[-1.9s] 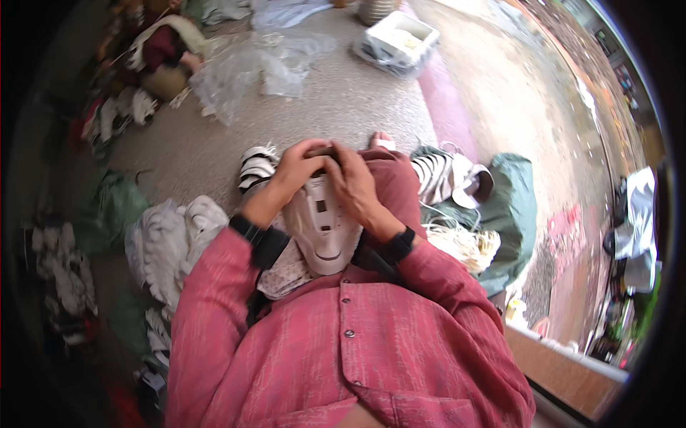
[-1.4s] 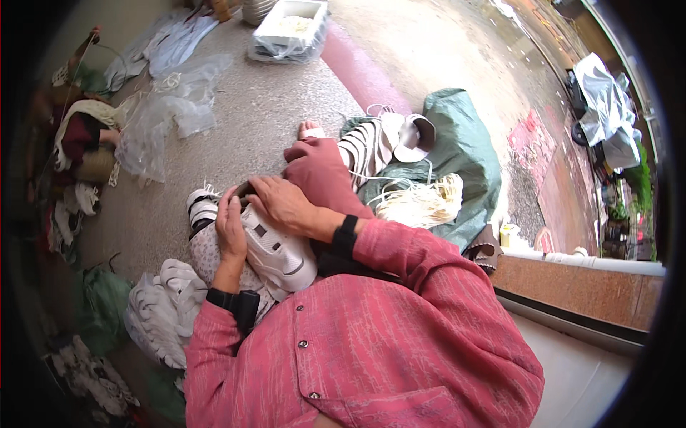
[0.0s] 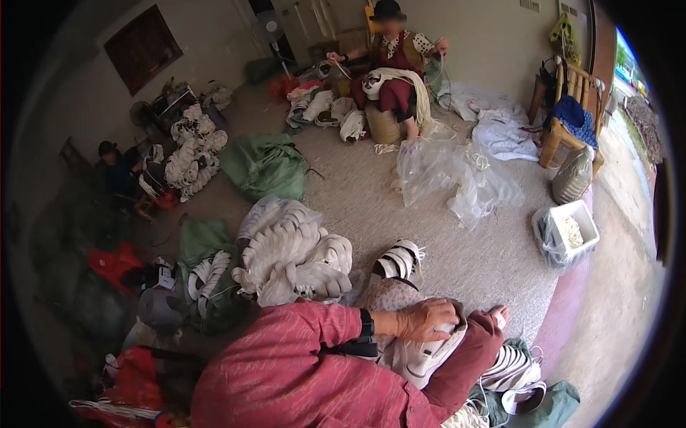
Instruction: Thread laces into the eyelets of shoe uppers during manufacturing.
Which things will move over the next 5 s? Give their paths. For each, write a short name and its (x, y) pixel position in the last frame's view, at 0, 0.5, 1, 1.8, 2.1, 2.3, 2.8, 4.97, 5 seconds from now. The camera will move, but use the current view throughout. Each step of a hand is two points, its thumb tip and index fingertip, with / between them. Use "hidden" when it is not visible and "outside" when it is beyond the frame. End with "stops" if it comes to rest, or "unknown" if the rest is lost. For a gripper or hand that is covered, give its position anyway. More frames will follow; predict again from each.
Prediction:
flat white shoelace: hidden hidden hidden (449, 373) (420, 368) (379, 340) (382, 357) (388, 305) (387, 305)
bundle of cream shoelaces: (467, 418) (482, 409) (484, 411) (484, 411) (484, 411) (484, 411) (479, 413) hidden hidden
left hand: (446, 338)/(456, 321) (415, 351)/(437, 334) (323, 356)/(335, 355) (421, 325)/(422, 321) (357, 265)/(340, 265) (327, 214)/(313, 226) (317, 242)/(313, 255) (451, 300)/(455, 294) (450, 299)/(455, 294)

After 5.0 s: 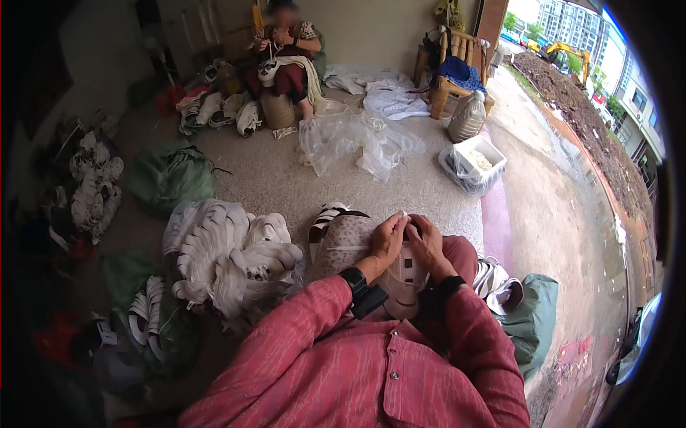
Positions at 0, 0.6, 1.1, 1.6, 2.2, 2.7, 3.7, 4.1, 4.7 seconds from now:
flat white shoelace: (348, 248) (357, 250) (347, 244) (421, 281) (417, 285) (422, 286) (436, 264) (417, 256) (408, 299)
left hand: (406, 217)/(406, 215) (408, 218)/(407, 218) (400, 216)/(404, 218) (391, 216)/(395, 221) (396, 212)/(402, 217) (395, 211)/(400, 215) (353, 240)/(341, 265) (211, 205)/(217, 226) (179, 214)/(186, 209)
right hand: (409, 225)/(410, 216) (410, 226)/(412, 218) (408, 226)/(408, 217) (449, 279)/(435, 264) (439, 383)/(432, 369) (408, 401)/(401, 384) (491, 280)/(482, 291) (534, 286)/(531, 283) (562, 320)/(560, 319)

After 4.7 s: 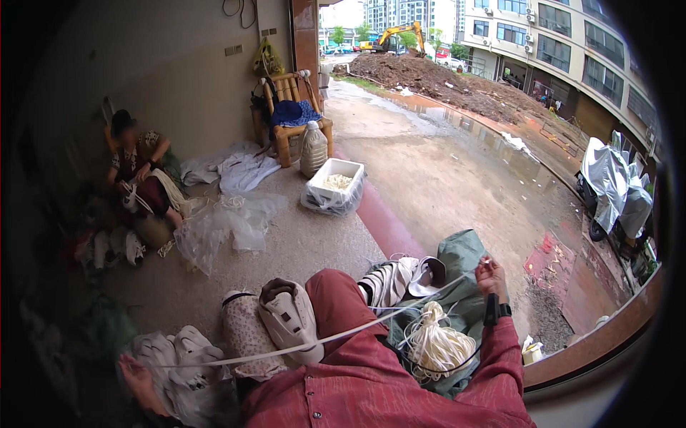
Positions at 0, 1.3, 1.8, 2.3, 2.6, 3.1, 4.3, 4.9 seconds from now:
flat white shoelace: (316, 342) (274, 278) (267, 284) (326, 358) (339, 349) (320, 360) (308, 360) (311, 360)
left hand: (116, 361)/(119, 354) (135, 271)/(219, 259) (124, 250)/(198, 222) (258, 300)/(255, 291) (284, 302)/(273, 286) (274, 292)/(271, 277) (295, 328)/(292, 323) (294, 328)/(292, 323)

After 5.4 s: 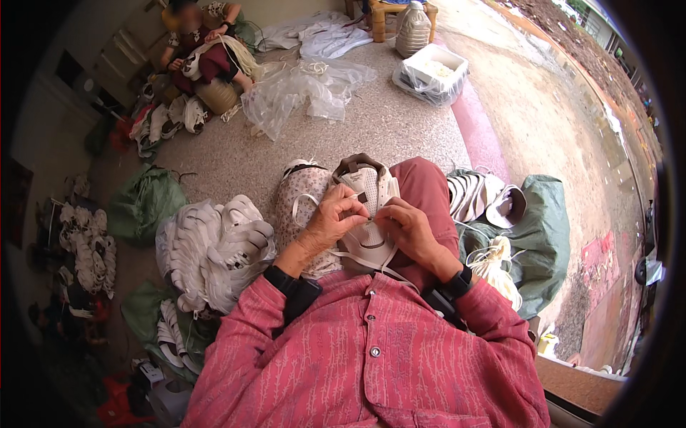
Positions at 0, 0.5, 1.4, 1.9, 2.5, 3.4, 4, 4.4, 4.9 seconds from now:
flat white shoelace: (370, 263) (368, 262) (330, 218) (363, 219) (367, 217) (370, 217) (379, 219) stops
left hand: (363, 221)/(362, 215) (359, 226)/(358, 211) (235, 222)/(234, 220) (290, 178)/(315, 175) (209, 239)/(211, 232) (220, 211)/(225, 205) (372, 209)/(373, 201) (376, 208)/(373, 206) (375, 211)/(376, 209)
right hand: (383, 220)/(381, 217) (381, 219)/(378, 212) (392, 224)/(393, 216) (455, 234)/(439, 234) (595, 229)/(596, 210) (509, 176)/(522, 157) (393, 214)/(394, 210) (391, 224)/(392, 221) (393, 221)/(393, 216)

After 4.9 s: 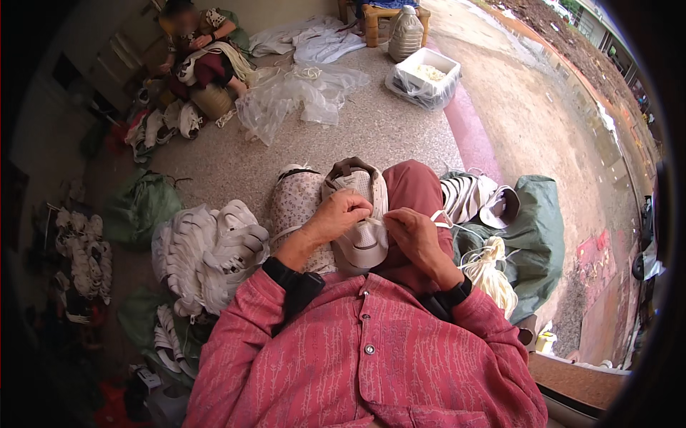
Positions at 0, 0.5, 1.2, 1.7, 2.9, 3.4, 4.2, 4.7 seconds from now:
flat white shoelace: (371, 220) (370, 223) (371, 219) (370, 221) (378, 215) (379, 217) (349, 222) (349, 222)
left hand: (368, 213)/(370, 212) (367, 215)/(370, 213) (364, 213)/(367, 212) (367, 214)/(370, 212) (365, 215)/(362, 210) (364, 210)/(359, 205) (423, 251)/(429, 238) (413, 233)/(422, 241)
right hand: (386, 223)/(386, 218) (383, 227)/(384, 223) (380, 220)/(384, 217) (378, 218)/(381, 225) (373, 213)/(374, 209) (382, 201)/(373, 204) (392, 119)/(381, 115) (366, 160)/(368, 159)

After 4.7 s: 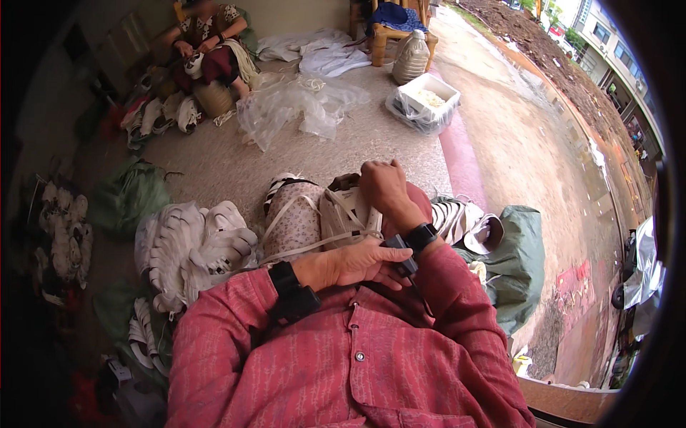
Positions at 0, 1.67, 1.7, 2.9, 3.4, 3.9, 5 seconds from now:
white shoe upper with brown collar: (349, 214) (349, 214) (349, 214) (349, 214) (348, 228) stops
left hand: (407, 250)/(413, 259) (203, 232)/(207, 229) (193, 235)/(197, 232) (335, 217)/(337, 223) (336, 233)/(336, 236) (346, 241)/(348, 233) (340, 242)/(340, 232)
right hand: (364, 176)/(367, 176) (413, 179)/(402, 185) (411, 181)/(401, 187) (369, 217)/(361, 218) (357, 242)/(356, 234) (353, 235)/(355, 235) (360, 236)/(359, 231)

